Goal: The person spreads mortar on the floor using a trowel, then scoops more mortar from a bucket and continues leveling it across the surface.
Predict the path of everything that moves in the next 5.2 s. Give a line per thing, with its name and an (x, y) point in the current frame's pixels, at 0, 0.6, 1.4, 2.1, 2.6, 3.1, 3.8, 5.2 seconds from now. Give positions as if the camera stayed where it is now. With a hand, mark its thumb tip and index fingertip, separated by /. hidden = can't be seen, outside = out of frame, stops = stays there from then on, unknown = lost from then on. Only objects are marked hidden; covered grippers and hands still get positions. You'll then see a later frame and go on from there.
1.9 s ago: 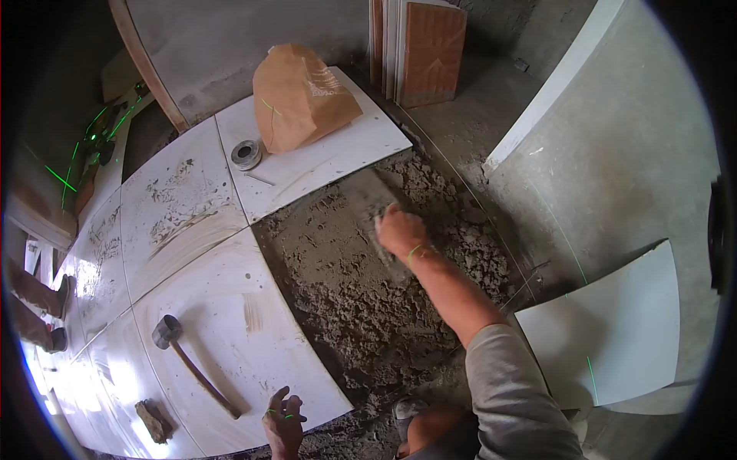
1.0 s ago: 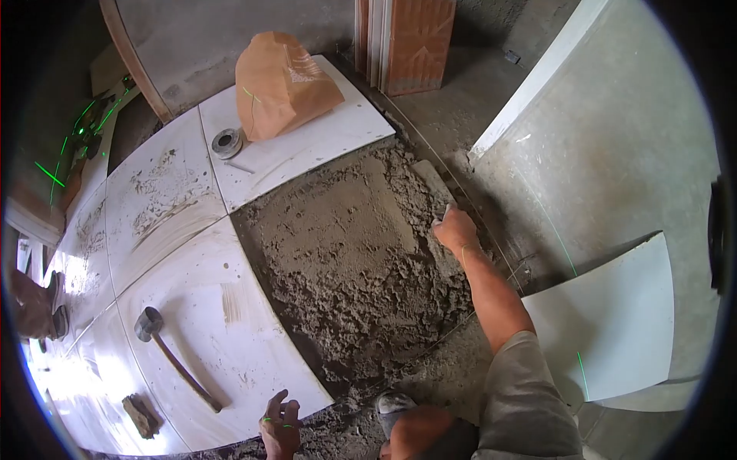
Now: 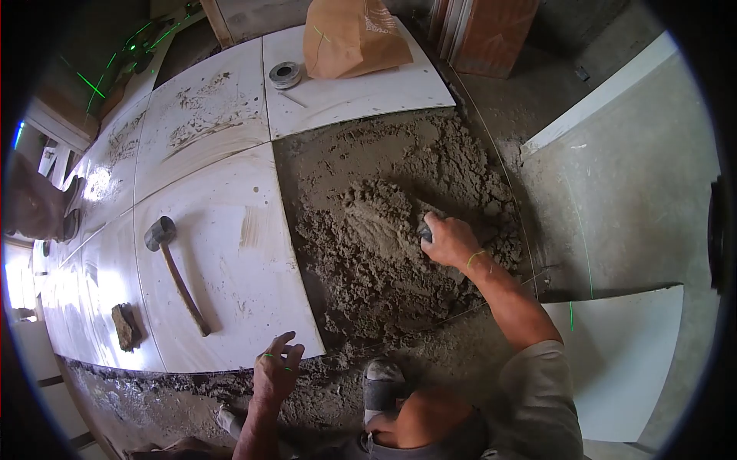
rectangular mortar trowel: (417, 225) (400, 280) (393, 294) (386, 295) (379, 232) (368, 256) (364, 212) (367, 169)
left hand: (297, 350)/(289, 335) (296, 355)/(288, 343) (299, 356)/(290, 343) (300, 352)/(292, 338) (289, 347)/(281, 334) (292, 353)/(283, 341) (282, 351)/(274, 342) (277, 354)/(269, 344)
right hand: (427, 239)/(432, 223) (407, 297)/(406, 280) (401, 308)/(407, 297) (393, 313)/(404, 302) (381, 242)/(391, 230) (374, 270)/(383, 255) (372, 213)/(382, 202) (370, 178)/(389, 174)

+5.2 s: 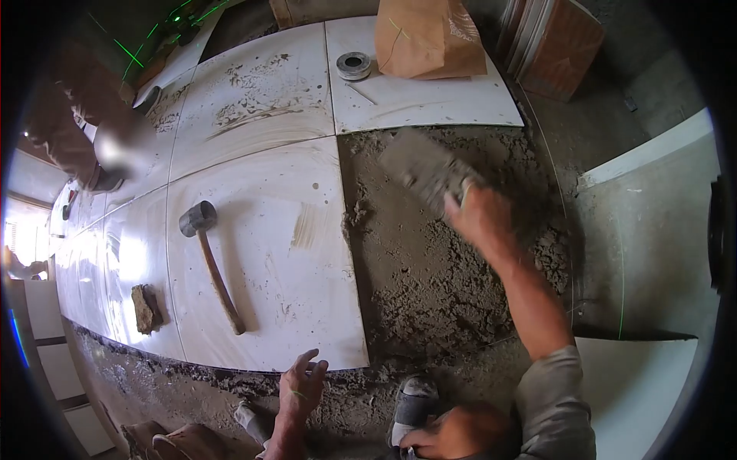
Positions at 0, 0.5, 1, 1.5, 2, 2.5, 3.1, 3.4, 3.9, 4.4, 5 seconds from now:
rectangular mortar trowel: (447, 185) (408, 212) (426, 185) (502, 184) (468, 186) (496, 201) (429, 189) (393, 194) (377, 203) (402, 269) (479, 286)
left hand: (322, 365)/(312, 352) (323, 368)/(315, 355) (325, 365)/(316, 350) (323, 353)/(316, 342) (336, 357)/(328, 346) (341, 356)/(331, 341) (344, 350)/(337, 338) (321, 352)/(314, 339) (318, 359)/(311, 342) (330, 361)/(321, 341) (325, 371)/(317, 354)
right hand: (451, 196)/(468, 194) (409, 226)/(429, 221) (415, 192)/(435, 190) (506, 182)/(516, 187) (472, 177)/(471, 194) (506, 190)/(506, 205) (428, 180)/(432, 203) (393, 183)/(399, 201) (367, 204)/(376, 209) (393, 275)/(409, 277) (470, 283)/(484, 270)

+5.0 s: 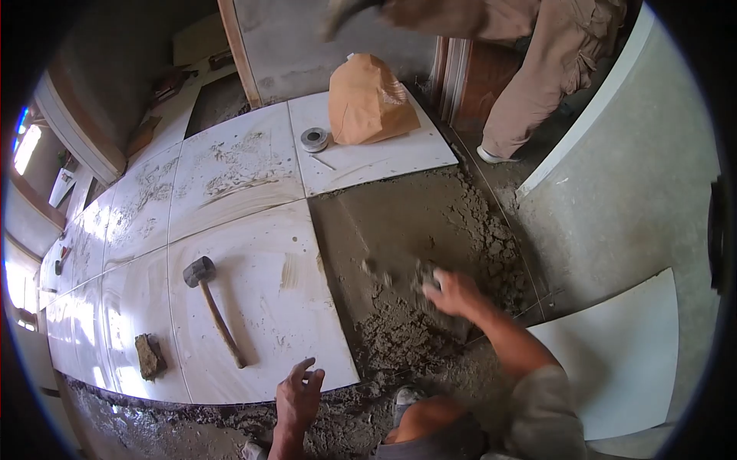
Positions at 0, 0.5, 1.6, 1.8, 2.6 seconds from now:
rectangular mortar trowel: (434, 291) (381, 209) (406, 326) (410, 336) (427, 341)
left hand: (319, 374)/(311, 363) (306, 397)/(296, 386) (325, 350)/(314, 342) (330, 355)/(320, 345) (334, 360)/(323, 350)
right hand: (425, 289)/(437, 279) (379, 199)/(387, 200) (412, 320)/(417, 324) (415, 332)/(421, 335) (430, 336)/(440, 336)

